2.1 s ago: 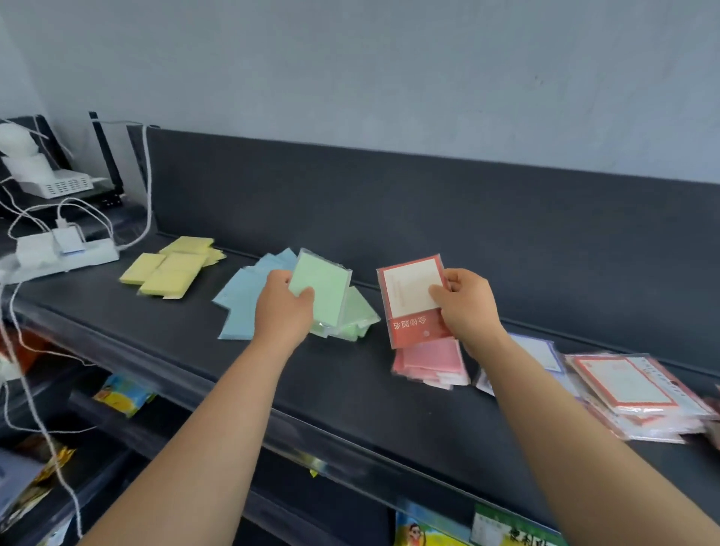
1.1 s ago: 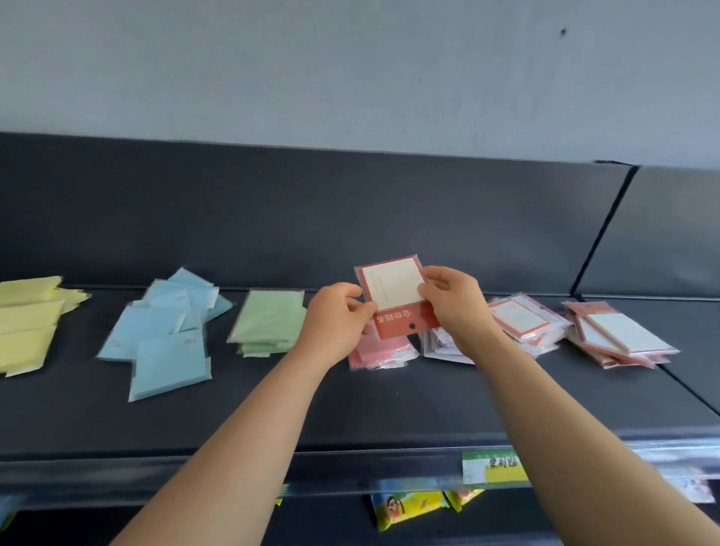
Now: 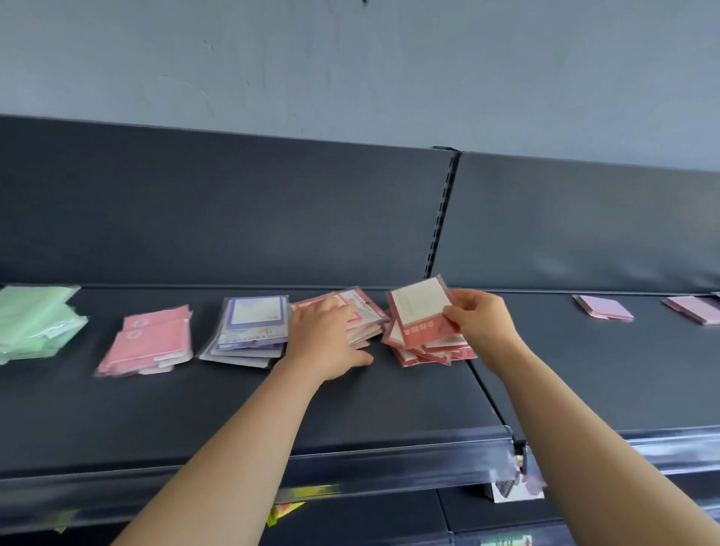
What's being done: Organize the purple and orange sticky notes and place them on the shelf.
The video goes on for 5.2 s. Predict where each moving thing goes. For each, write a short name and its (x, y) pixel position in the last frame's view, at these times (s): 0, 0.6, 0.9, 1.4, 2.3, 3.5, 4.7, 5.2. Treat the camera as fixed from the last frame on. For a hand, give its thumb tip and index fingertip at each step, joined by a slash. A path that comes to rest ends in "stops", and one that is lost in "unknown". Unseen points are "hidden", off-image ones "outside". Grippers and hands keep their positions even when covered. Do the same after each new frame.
pink sticky note pack: (604, 306) (604, 306) (604, 306) (604, 306) (612, 306) (613, 321) (178, 404) (108, 332)
pink sticky note pack: (695, 310) (695, 310) (695, 310) (695, 310) (695, 310) (651, 309) (230, 375) (161, 314)
left hand: (373, 350)/(356, 304) (351, 318)/(334, 295) (382, 295)/(377, 276) (514, 309)/(504, 291) (618, 312)/(585, 304) (614, 319)/(590, 297) (199, 408)/(175, 386) (120, 334)/(116, 325)
right hand: (451, 315)/(440, 310) (425, 322)/(435, 310) (456, 307)/(467, 297) (569, 320)/(569, 304) (698, 333)/(695, 315) (670, 330)/(665, 276) (253, 384)/(243, 356) (174, 311)/(173, 294)

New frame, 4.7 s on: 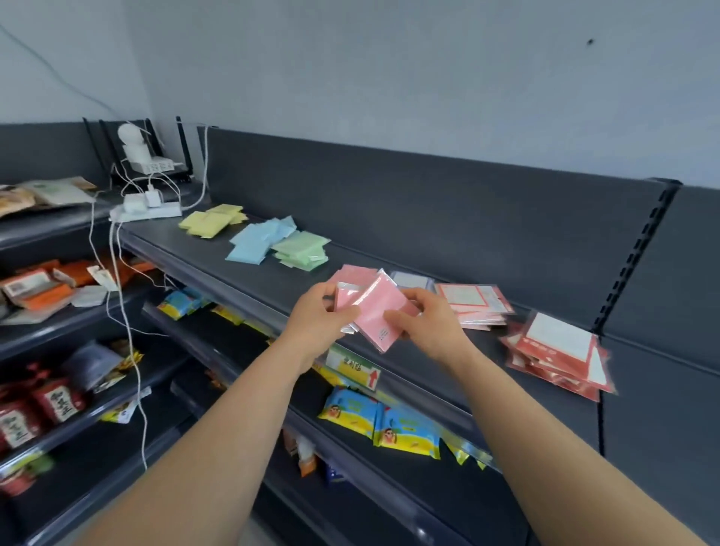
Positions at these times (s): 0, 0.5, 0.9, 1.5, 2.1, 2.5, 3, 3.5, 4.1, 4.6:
pink sticky note pack: (349, 302) (335, 263) (340, 276) hidden hidden hidden hidden hidden hidden hidden
pink sticky note pack: (381, 310) (362, 267) (363, 275) (361, 271) (361, 271) hidden hidden hidden hidden hidden
left hand: (357, 309)/(351, 292) (339, 265)/(339, 261) (337, 266)/(334, 274) (367, 265)/(367, 267) (579, 373)/(579, 370) outside outside outside unknown
right hand: (389, 313)/(391, 297) (367, 263)/(371, 254) (364, 267)/(372, 266) (404, 284)/(415, 275) (663, 424)/(683, 406) outside outside unknown

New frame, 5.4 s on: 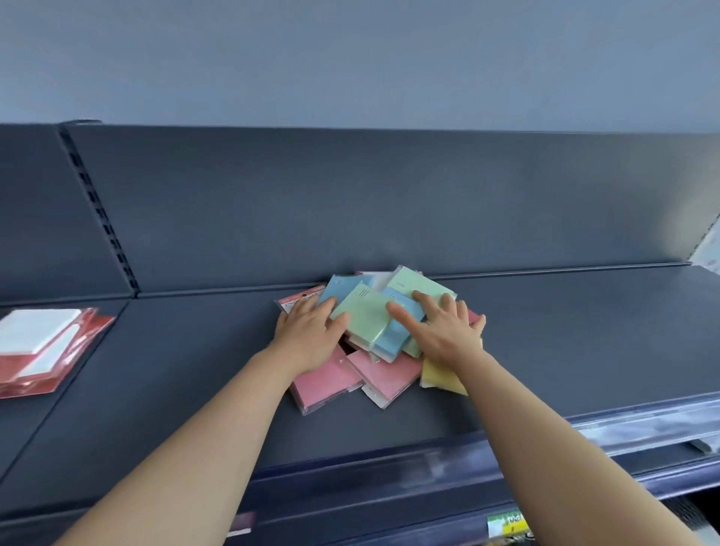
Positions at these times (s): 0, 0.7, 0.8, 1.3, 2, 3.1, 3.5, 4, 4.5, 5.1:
green sticky note pack: (364, 313) (315, 307) (319, 309) (316, 299) (140, 307) outside outside outside outside outside
green sticky note pack: (419, 287) (402, 288) (403, 286) (419, 251) (211, 293) outside outside outside outside outside
pink sticky note pack: (324, 379) (308, 371) stops
blue sticky note pack: (396, 324) (368, 325) stops
orange-bordered note pack: (300, 302) hidden hidden hidden hidden hidden hidden hidden hidden (298, 318)
pink-edged white note pack: (471, 319) (457, 316) (455, 315) (446, 314) stops
left hand: (344, 312)/(334, 296) (317, 298)/(303, 293) (317, 298)/(306, 294) (300, 292)/(299, 291) (179, 313)/(168, 294) outside outside outside outside outside
right hand: (390, 307)/(409, 296) (421, 296)/(424, 290) (417, 299)/(421, 292) (428, 263)/(433, 266) (219, 301)/(229, 306) outside outside outside outside outside

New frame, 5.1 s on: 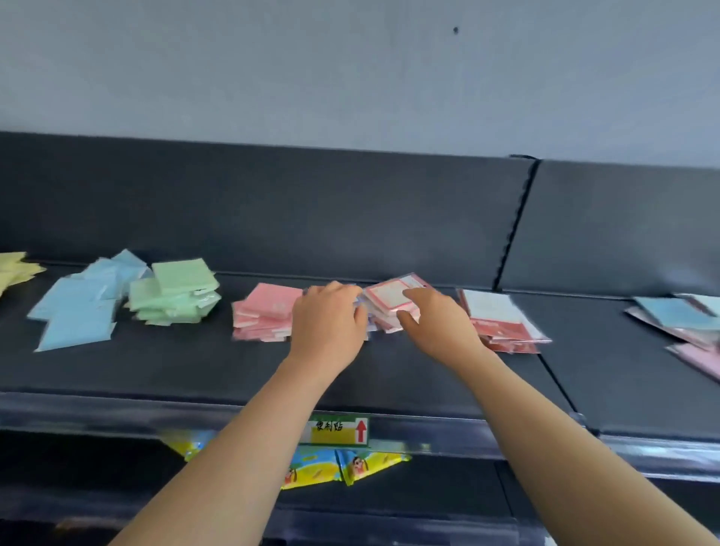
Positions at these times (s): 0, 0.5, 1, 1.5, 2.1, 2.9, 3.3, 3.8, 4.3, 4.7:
pink sticky note pack: (700, 359) (700, 359) (700, 359) (676, 363) (632, 367) (628, 353) (597, 322) (414, 318) (256, 297) (245, 299)
pink sticky note pack: outside outside outside outside (706, 385) (672, 353) (622, 327) (441, 311) (302, 291) (283, 293)
left hand: (357, 298)/(357, 292) (599, 331)/(587, 318) (714, 364)/(675, 345) (707, 374)/(649, 346) (652, 380)/(596, 335) (632, 353)/(595, 343) (607, 330)/(574, 313) (411, 322)/(396, 313) (251, 310)/(254, 299) (238, 306)/(235, 313)
right hand: (405, 309)/(405, 302) (654, 343)/(651, 336) outside outside outside/(706, 359) (714, 352)/(695, 347) (637, 336)/(631, 326) (458, 317)/(460, 300) (318, 295)/(325, 277) (296, 290)/(302, 287)

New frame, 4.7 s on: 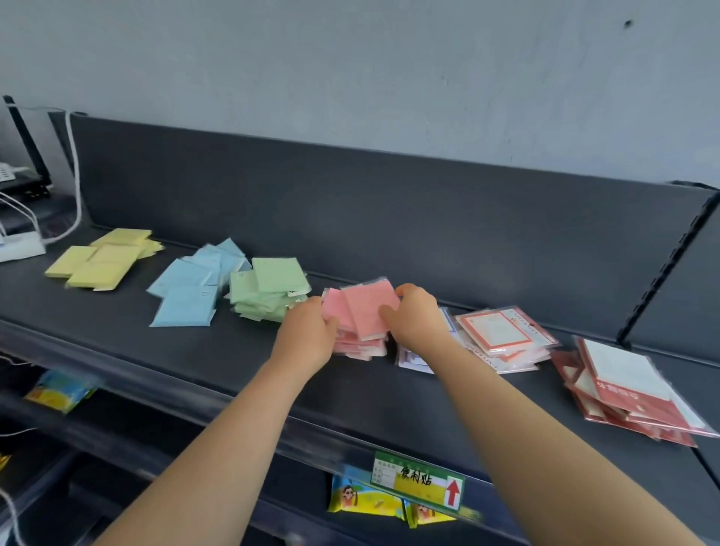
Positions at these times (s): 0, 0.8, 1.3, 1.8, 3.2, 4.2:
left hand: (328, 316)/(325, 322) (477, 356)/(470, 338) outside outside outside outside
right hand: (388, 308)/(393, 306) (536, 364)/(533, 350) outside outside outside outside

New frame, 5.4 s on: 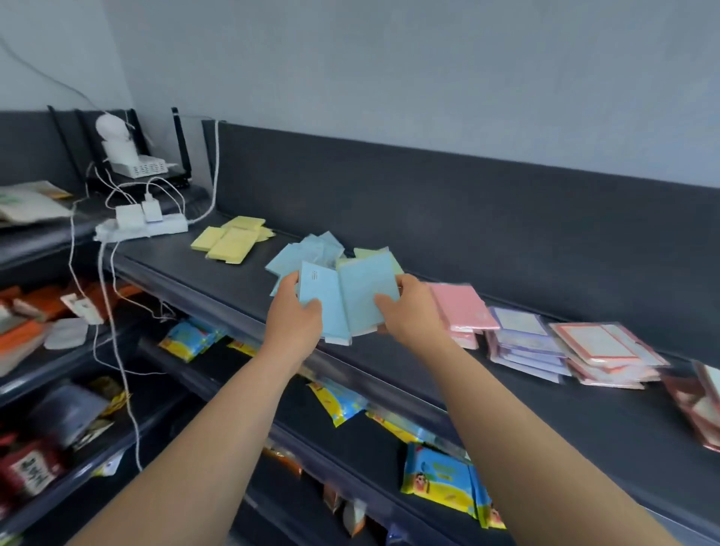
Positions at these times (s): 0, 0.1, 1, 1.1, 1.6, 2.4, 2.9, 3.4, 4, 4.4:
blue sticky note pack: (323, 302) (304, 286) (265, 272) (262, 272) (264, 272) hidden hidden hidden hidden hidden
blue sticky note pack: (369, 290) (348, 277) (291, 269) (289, 269) (291, 271) (291, 271) hidden hidden hidden hidden
left hand: (309, 299)/(309, 269) (291, 285)/(292, 256) (265, 268)/(266, 264) (261, 265)/(261, 268) (259, 252)/(260, 239) (495, 334)/(497, 328) outside outside outside outside
right hand: (380, 296)/(381, 287) (359, 283)/(360, 270) (292, 275)/(309, 265) (289, 275)/(309, 264) (291, 269)/(306, 257) (573, 382)/(581, 367) outside outside outside outside

